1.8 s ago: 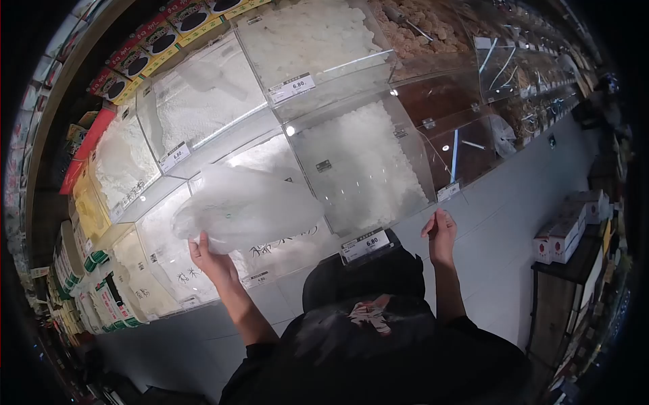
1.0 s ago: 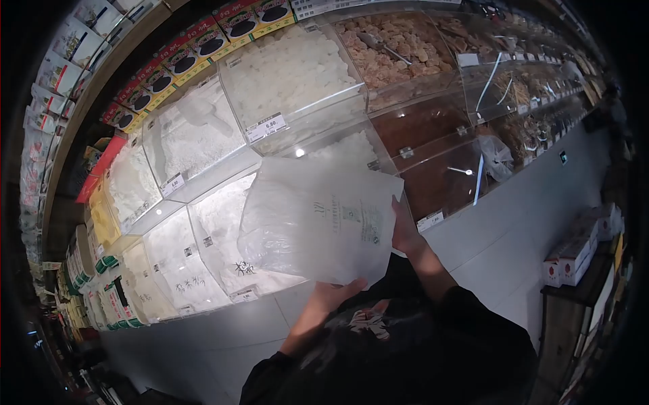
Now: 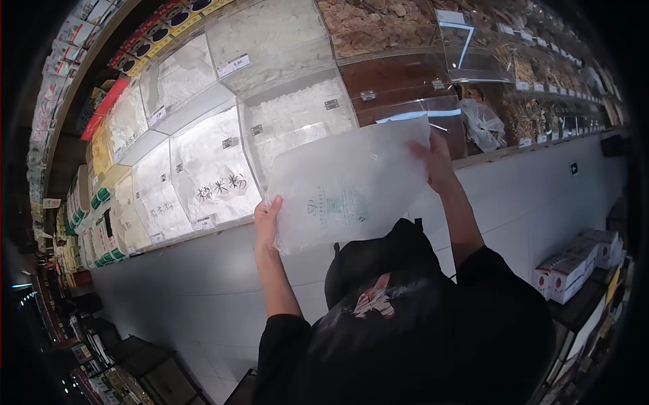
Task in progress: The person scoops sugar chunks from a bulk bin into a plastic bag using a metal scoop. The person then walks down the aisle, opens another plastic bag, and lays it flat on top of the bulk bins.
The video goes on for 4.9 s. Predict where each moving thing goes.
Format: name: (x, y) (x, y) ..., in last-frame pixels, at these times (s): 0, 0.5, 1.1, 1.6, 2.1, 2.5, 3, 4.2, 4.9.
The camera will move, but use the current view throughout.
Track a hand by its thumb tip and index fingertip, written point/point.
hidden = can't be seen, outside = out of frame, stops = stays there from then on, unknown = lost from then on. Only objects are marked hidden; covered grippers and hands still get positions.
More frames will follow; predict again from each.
translucent plastic bag: (347, 187) (276, 260) (394, 91) (357, 32) (312, 49) (298, 58) (298, 58) (341, 55) (344, 60)
metal scoop: (364, 3) (364, 3) (364, 3) (364, 3) (357, 3) (358, 5) (373, 13) (411, 20) (393, 12)
left hand: (281, 195)/(285, 191) (247, 249)/(246, 232) (358, 60)/(356, 82) (348, 23)/(351, 34) (310, 47)/(321, 50) (306, 48)/(315, 58) (304, 43)/(317, 44) (337, 50)/(346, 53) (336, 55)/(348, 56)
right hand: (410, 140)/(406, 123) (375, 214)/(361, 205) (446, 93)/(442, 98) (387, 5)/(389, 9) (361, 5)/(371, 9) (363, 2)/(370, 6) (380, 9)/(387, 12) (427, 20)/(428, 19) (404, 10)/(408, 14)

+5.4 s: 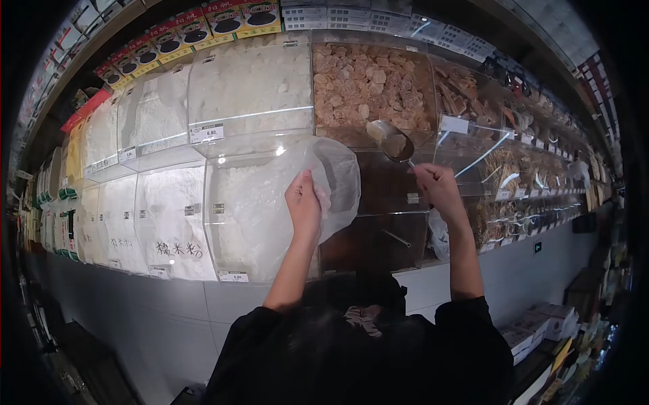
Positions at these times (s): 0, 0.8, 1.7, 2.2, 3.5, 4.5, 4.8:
translucent plastic bag: (309, 192) (356, 228) (357, 190) (353, 189) (370, 206) (396, 200) (391, 201)
metal scoop: (392, 142) hidden (404, 112) (347, 59) (370, 213) (415, 110) (405, 95)
left hand: (307, 171)/(324, 177) (388, 217)/(398, 233) (300, 180)/(322, 166) (306, 183)/(322, 176) (329, 195)/(344, 182) (361, 191)/(362, 175) (353, 195)/(355, 184)
right hand: (416, 169)/(411, 177) (360, 211)/(359, 203) (421, 125)/(425, 132) (343, 63)/(350, 70) (383, 221)/(390, 220) (417, 128)/(419, 133) (406, 105)/(407, 107)

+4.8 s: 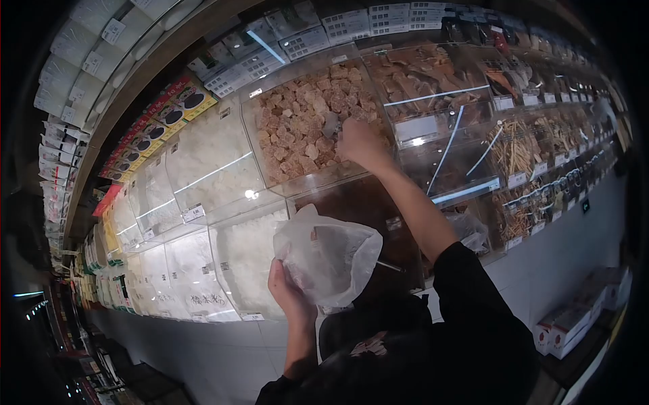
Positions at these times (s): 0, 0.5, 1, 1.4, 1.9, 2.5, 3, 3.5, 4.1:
translucent plastic bag: (327, 257) (329, 257) (327, 269) (320, 273) (318, 277) (300, 284) (304, 278) (322, 277) (308, 264)
metal scoop: (333, 127) (322, 131) (322, 133) (332, 163) (331, 269) (313, 268) (380, 236) (363, 182) (318, 113)
left hand: (276, 265)/(286, 249) (293, 262)/(302, 252) (288, 276)/(303, 268) (276, 277)/(294, 261) (285, 278)/(300, 258) (255, 291)/(266, 266) (251, 286)/(261, 260) (295, 285)/(297, 270) (290, 270)/(295, 275)
right hand: (341, 134)/(347, 134) (327, 141)/(337, 144) (327, 140)/(332, 144) (372, 178)/(364, 182) (353, 283)/(357, 284) (331, 265)/(335, 259) (445, 254)/(425, 257) (391, 211)/(387, 221) (319, 125)/(329, 126)

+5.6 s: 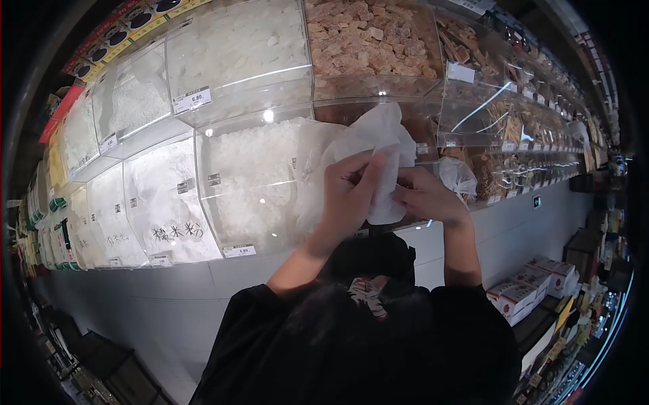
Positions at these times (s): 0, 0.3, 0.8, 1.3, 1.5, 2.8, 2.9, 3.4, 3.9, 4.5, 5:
translucent plastic bag: (360, 157) (349, 186) (356, 170) (363, 161) (363, 154) (360, 158) (360, 160) (357, 168) (349, 173) (356, 149) (355, 131)
metal scoop: hidden hidden (446, 92) (425, 60) (416, 48) (410, 49) (409, 58) (410, 133) (348, 165) (403, 69) (344, 15)
left hand: (379, 157)/(391, 162) (377, 174)/(389, 179) (299, 152)/(317, 132) (308, 144)/(324, 128) (306, 136)/(325, 123) (307, 144)/(330, 133) (304, 142)/(325, 133) (306, 153)/(327, 140) (308, 160)/(328, 146) (299, 142)/(318, 132) (311, 134)/(325, 127)
right hand: (391, 190)/(384, 185) (374, 184)/(377, 178) (472, 132)/(463, 139) (432, 75)/(435, 82) (422, 58)/(422, 65) (426, 64)/(416, 71) (433, 78)/(419, 82) (453, 163)/(436, 161) (368, 186)/(368, 179) (425, 91)/(426, 98) (341, 19)/(343, 28)

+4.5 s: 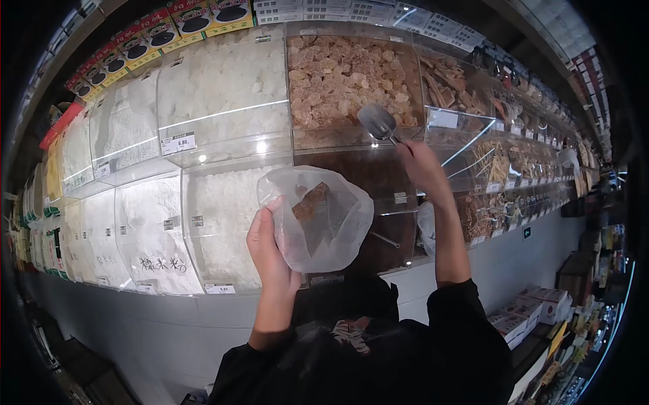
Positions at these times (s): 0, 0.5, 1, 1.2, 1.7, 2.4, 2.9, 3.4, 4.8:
translucent plastic bag: (317, 216) (319, 196) (313, 206) (315, 212) (323, 229) (313, 207) (321, 201) (315, 222) (300, 240)
metal scoop: (378, 123) (328, 60) (357, 77) (376, 124) (331, 218) (336, 100) (331, 88) (338, 74) (319, 220)
left hand: (262, 209)/(283, 197) (275, 201)/(292, 190) (271, 206)/(288, 195) (268, 209)/(284, 192) (271, 215)/(290, 200) (260, 205)/(278, 187) (275, 202)/(293, 187) (255, 221)/(271, 205) (245, 233)/(262, 211)
right hand: (400, 146)/(401, 152) (325, 65)/(327, 74) (375, 92)/(370, 104) (423, 144)/(414, 160) (368, 230)/(375, 219) (348, 110)/(354, 124) (337, 103)/(340, 116) (340, 87)/(338, 100) (343, 234)/(352, 229)

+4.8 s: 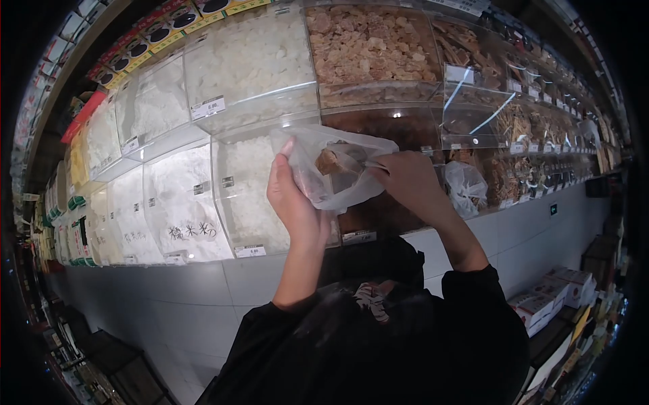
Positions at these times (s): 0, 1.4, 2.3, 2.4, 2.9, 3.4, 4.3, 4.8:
translucent plastic bag: (333, 165) (332, 138) (336, 160) (329, 163) (330, 152) (329, 136) (328, 159) (327, 154)
metal scoop: (350, 158) (349, 41) (345, 168) (345, 170) (410, 81) (378, 55) (361, 34) (379, 66)
left hand: (278, 158)/(295, 141) (290, 147)/(307, 140) (280, 161)/(299, 145) (278, 163)/(291, 146) (276, 150)/(292, 137) (290, 135)/(298, 125) (283, 165)/(293, 157) (296, 169)/(291, 154)
right hand: (374, 170)/(382, 167) (355, 45)/(353, 53) (378, 190)/(380, 185) (374, 191)/(378, 183) (437, 110)/(434, 117) (388, 64)/(398, 71) (360, 41)/(367, 52) (413, 85)/(410, 100)

